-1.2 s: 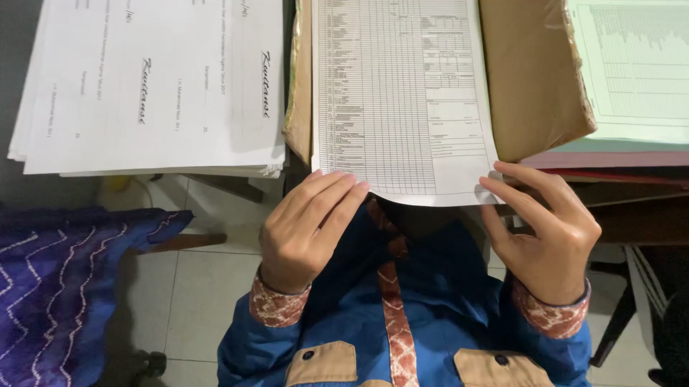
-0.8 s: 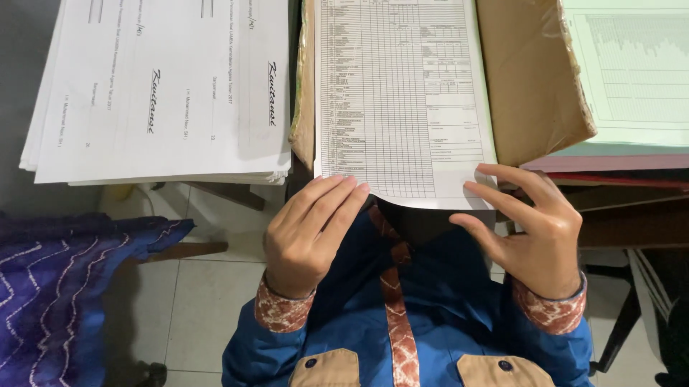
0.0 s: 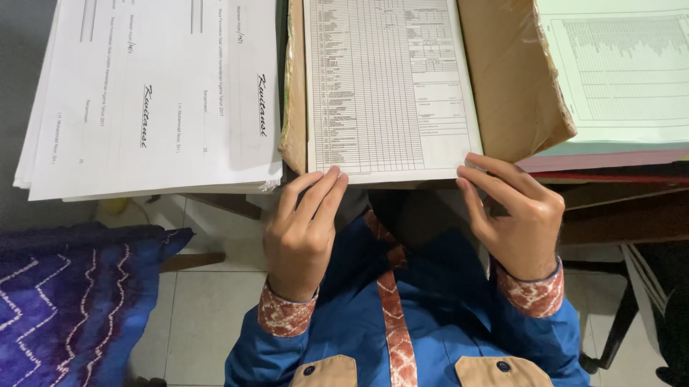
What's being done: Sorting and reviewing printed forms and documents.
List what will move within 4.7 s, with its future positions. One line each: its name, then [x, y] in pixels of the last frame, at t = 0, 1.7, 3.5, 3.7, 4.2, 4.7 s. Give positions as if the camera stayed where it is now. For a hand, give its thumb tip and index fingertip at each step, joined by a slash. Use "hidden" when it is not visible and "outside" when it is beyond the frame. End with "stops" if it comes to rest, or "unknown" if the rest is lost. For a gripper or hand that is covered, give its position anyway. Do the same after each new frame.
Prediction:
white dense checklist form: [388, 81] [411, 83] stops
green two-table list form: [619, 65] [619, 65] [566, 70] [438, 68] [227, 72] [205, 81]
yellow two-table list form: hidden outside outside outside [551, 77] [387, 99]
left hand: [324, 183]/[344, 174] [590, 135]/[617, 122] [594, 95]/[584, 107] [394, 96]/[389, 104] [60, 182]/[80, 196] [71, 213]/[90, 238]
right hand: [464, 173]/[458, 170] outside outside outside [419, 160]/[418, 158] [317, 189]/[300, 183]

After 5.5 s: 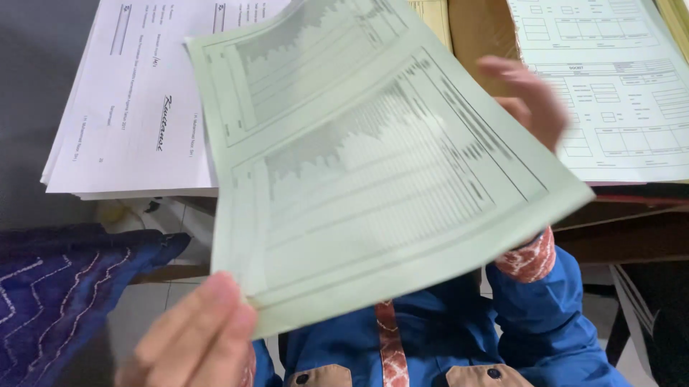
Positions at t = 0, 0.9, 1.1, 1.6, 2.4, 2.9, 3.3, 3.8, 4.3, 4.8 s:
green two-table list form: [350, 145] [389, 114] [390, 103] [393, 85] [393, 82] [368, 96] stops
white Kwitansi receipt sheet: [140, 97] [140, 97] [140, 97] [140, 97] [140, 97] [140, 97] [130, 111] [114, 134] [221, 174] [404, 140]
left hand: [244, 325]/[248, 307] [329, 203]/[334, 189] [345, 216]/[306, 195] [331, 189]/[305, 182] [326, 185]/[307, 181] [263, 222]/[257, 214] [172, 209]/[164, 204] [177, 249]/[158, 257] [221, 283]/[216, 284] [400, 238]/[401, 232]
right hand: [462, 127]/[486, 93] [492, 200]/[477, 194] [443, 219]/[474, 199] [468, 178]/[491, 183] [472, 177]/[487, 176] [503, 191]/[504, 197] [459, 202]/[460, 208] [291, 196]/[249, 174] [369, 245]/[351, 226] [517, 207]/[511, 207]

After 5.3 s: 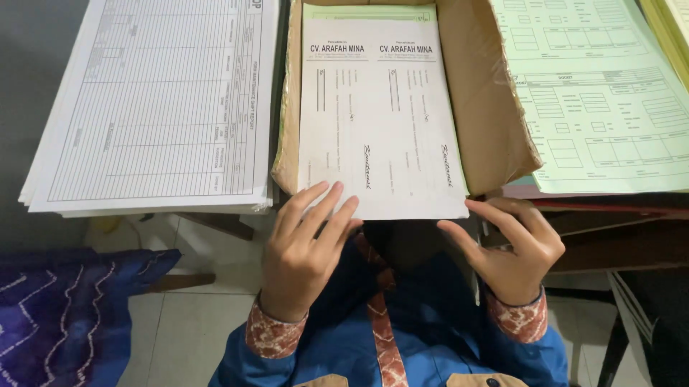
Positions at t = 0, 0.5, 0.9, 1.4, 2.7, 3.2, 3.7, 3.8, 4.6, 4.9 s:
green docket form: [592, 81] [592, 81] [592, 81] [592, 81] [622, 117] [632, 119] [435, 92] [361, 89] [194, 112] [274, 95]
yellow docket form: hidden hidden hidden outside hidden outside outside [687, 111] [400, 119] [413, 150]
left hand: [352, 211]/[352, 198] [324, 210]/[288, 206] [323, 212]/[297, 207] [532, 206]/[549, 197] [571, 152]/[556, 184] [575, 135]/[553, 176] [398, 126]/[406, 133] [244, 128]/[296, 129] [112, 195]/[98, 221] [175, 226]/[146, 233]
right hand: [442, 212]/[473, 202] [461, 190]/[490, 197] [491, 202]/[508, 198] outside unknown

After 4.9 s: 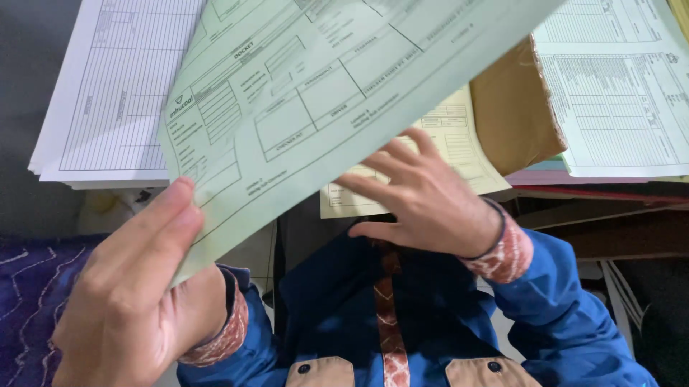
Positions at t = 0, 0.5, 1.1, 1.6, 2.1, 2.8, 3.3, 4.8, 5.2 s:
green docket form: [318, 75] [407, 118] [393, 110] [407, 93] [399, 83] [364, 172] stops
white TOP shift report form: [113, 86] [113, 86] [113, 86] [113, 86] [113, 86] [113, 86] [129, 104] [354, 84] [361, 77]
left hand: [207, 214]/[183, 221] [292, 237]/[296, 239] [350, 195]/[350, 194] [337, 197]/[299, 186] [339, 191]/[312, 183] [225, 196]/[211, 188] [196, 203]/[206, 204] [330, 205]/[344, 192] [360, 208]/[342, 166]
right hand: [346, 230]/[344, 177] [416, 170]/[442, 135] [478, 194]/[491, 183] [470, 190]/[500, 187] [467, 183]/[506, 181] [530, 199]/[544, 207] [484, 200]/[498, 201] [416, 183]/[428, 185] [404, 188]/[410, 174]

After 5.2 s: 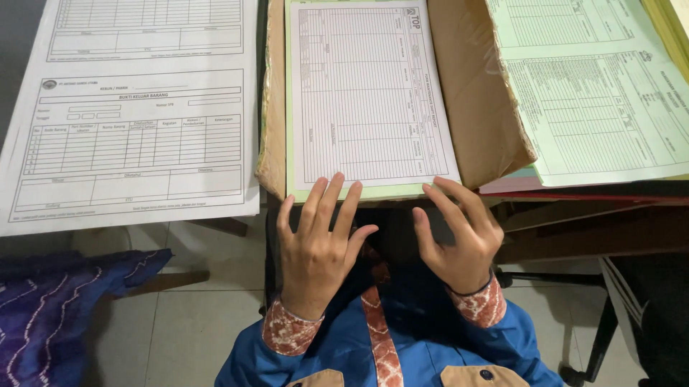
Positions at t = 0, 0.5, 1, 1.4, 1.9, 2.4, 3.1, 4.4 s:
white TOP shift report form: [371, 95] [362, 79] [369, 87] [369, 87] [369, 87] [369, 87] [369, 87] hidden
green inspection table form: [592, 70] [592, 70] [592, 70] [592, 70] [688, 100] outside [514, 99] [301, 88]
yellow inspection table form: hidden hidden hidden outside outside outside [683, 104] [375, 180]
left hand: [376, 223]/[358, 183] [386, 219]/[347, 167] [400, 225]/[372, 175] [519, 212]/[541, 195] [580, 163]/[576, 170] [613, 153]/[627, 159] [455, 122]/[472, 128] [266, 136]/[269, 131]
right hand: [421, 203]/[427, 188] [405, 196]/[414, 169] [443, 208]/[449, 192] outside outside outside outside/[671, 172] [306, 255]/[290, 209]

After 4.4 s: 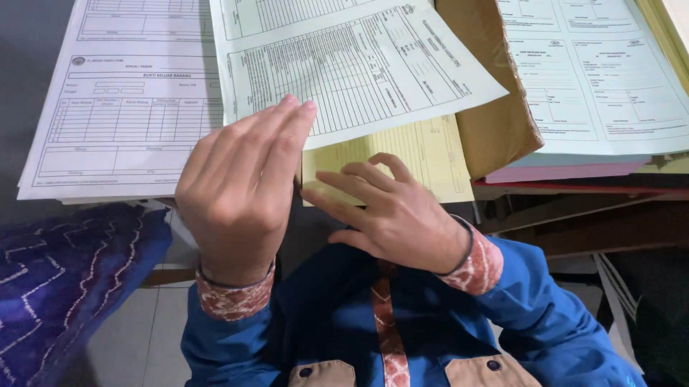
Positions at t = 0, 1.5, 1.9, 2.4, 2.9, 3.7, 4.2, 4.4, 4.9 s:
yellow inspection table form: [404, 156] outside hidden hidden hidden hidden hidden hidden hidden
white Bukti Keluar Barang form: [135, 81] [135, 81] [135, 81] [135, 81] hidden hidden outside outside outside
left hand: [302, 109]/[307, 104] outside outside unknown
right hand: [326, 233]/[313, 188] outside outside outside outside unknown

